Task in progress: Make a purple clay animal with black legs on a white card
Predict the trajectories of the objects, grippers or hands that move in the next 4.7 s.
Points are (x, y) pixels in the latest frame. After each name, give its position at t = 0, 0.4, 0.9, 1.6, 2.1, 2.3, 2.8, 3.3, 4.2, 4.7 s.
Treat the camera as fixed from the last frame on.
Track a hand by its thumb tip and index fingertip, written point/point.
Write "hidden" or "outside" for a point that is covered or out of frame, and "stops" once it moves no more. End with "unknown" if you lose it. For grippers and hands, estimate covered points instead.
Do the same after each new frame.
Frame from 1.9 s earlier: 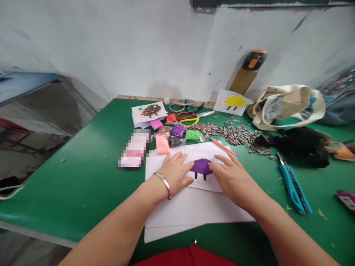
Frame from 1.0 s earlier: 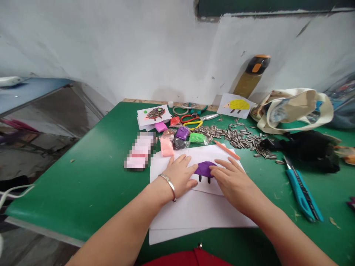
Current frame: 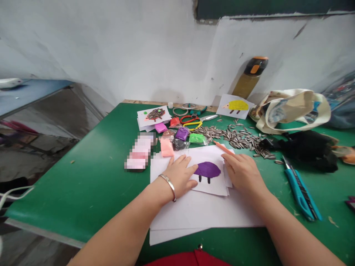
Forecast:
black clay in clear plastic packet: (180, 145) (180, 145) (180, 145) (180, 145) (180, 145) (180, 145) (180, 145) (177, 146) (192, 158) (192, 158)
left hand: (196, 183)/(198, 167) (196, 183)/(198, 167) (195, 181)/(198, 166) (194, 180)/(196, 168) (193, 170)/(185, 175) (195, 172)/(188, 175) (193, 169)/(187, 171) (191, 168)/(187, 171) (197, 161)/(198, 150) (198, 162)/(199, 150)
right hand: (228, 162)/(222, 159) (226, 160)/(222, 158) (226, 160)/(219, 157) (227, 160)/(222, 157) (192, 147)/(186, 145) (190, 148)/(182, 143) (188, 145)/(185, 148) (186, 148)/(179, 141) (198, 153)/(197, 143) (196, 154)/(193, 146)

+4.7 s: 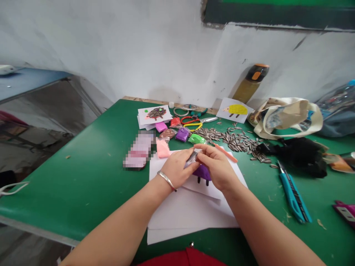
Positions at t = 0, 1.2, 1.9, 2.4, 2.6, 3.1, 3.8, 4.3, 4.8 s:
black clay in clear plastic packet: (191, 159) (196, 158) (200, 162) (176, 152) (188, 150) (191, 157) stops
left hand: (199, 162)/(199, 151) (151, 156)/(147, 151) (211, 171)/(209, 149) (178, 153)/(179, 147) (189, 153)/(190, 146) (189, 159)/(195, 147) (190, 157)/(194, 147) (192, 158)/(196, 149) (197, 158)/(200, 154)
right hand: (197, 154)/(194, 147) (203, 153)/(199, 144) (206, 156)/(200, 142) (204, 149)/(200, 144) (202, 150)/(198, 149) (200, 151)/(203, 159) (197, 154)/(196, 151) (196, 154)/(191, 152) (198, 155)/(192, 155)

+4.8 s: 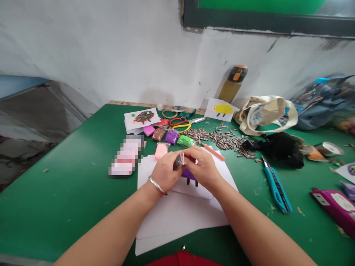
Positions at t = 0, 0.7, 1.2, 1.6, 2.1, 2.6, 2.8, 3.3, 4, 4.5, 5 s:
black clay in clear plastic packet: (179, 160) (179, 163) (179, 163) (176, 163) (178, 167) (178, 165) (178, 165) (170, 155) (166, 151) (167, 152) hidden
left hand: (184, 161)/(187, 157) (185, 165)/(188, 164) (189, 167)/(190, 164) (190, 169)/(184, 170) (188, 172)/(184, 174) (188, 168)/(185, 172) (189, 169)/(186, 172) (174, 156)/(174, 146) (169, 153)/(168, 141) (170, 155)/(167, 140) (176, 156)/(176, 142)
right hand: (185, 158)/(179, 158) (185, 158)/(181, 161) (187, 158)/(183, 161) (185, 158)/(180, 164) (187, 161)/(185, 169) (184, 159)/(181, 165) (186, 159)/(183, 164) (190, 152)/(192, 153) (196, 153)/(198, 158) (195, 163)/(198, 163) (197, 159)/(195, 162)

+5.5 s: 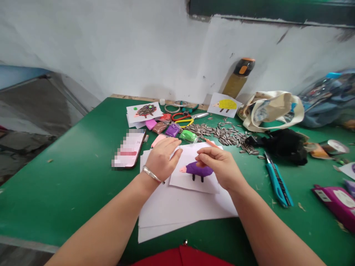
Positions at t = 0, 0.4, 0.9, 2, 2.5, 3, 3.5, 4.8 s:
left hand: (181, 149)/(183, 143) (181, 150)/(184, 145) (183, 150)/(185, 148) (184, 170)/(183, 176) (185, 170)/(182, 175) (185, 171)/(183, 176) (185, 172)/(184, 175) (184, 164)/(184, 169)
right hand: (199, 154)/(198, 155) (200, 152)/(204, 162) (199, 154)/(200, 164) (201, 155)/(199, 158) (199, 156)/(199, 160) (199, 157)/(198, 160) (200, 156)/(199, 162) (195, 161)/(192, 160)

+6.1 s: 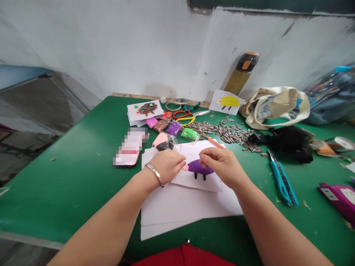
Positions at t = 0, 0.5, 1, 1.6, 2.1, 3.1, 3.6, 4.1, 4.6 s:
right hand: (201, 156)/(200, 161) (199, 158)/(204, 163) (201, 157)/(197, 153) (203, 157)/(199, 156) (202, 161)/(197, 160) (197, 164)/(196, 169) (194, 164)/(196, 172) (196, 163)/(191, 167) (195, 165)/(189, 168)

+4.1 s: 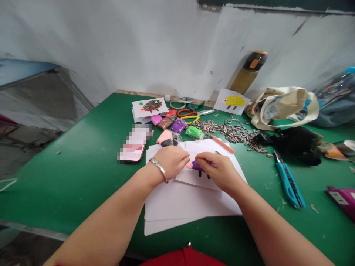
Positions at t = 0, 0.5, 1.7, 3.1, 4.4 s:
right hand: (201, 160)/(195, 164) (199, 163)/(193, 166) (203, 166)/(192, 167) (199, 166)/(188, 168) (205, 165)/(192, 167)

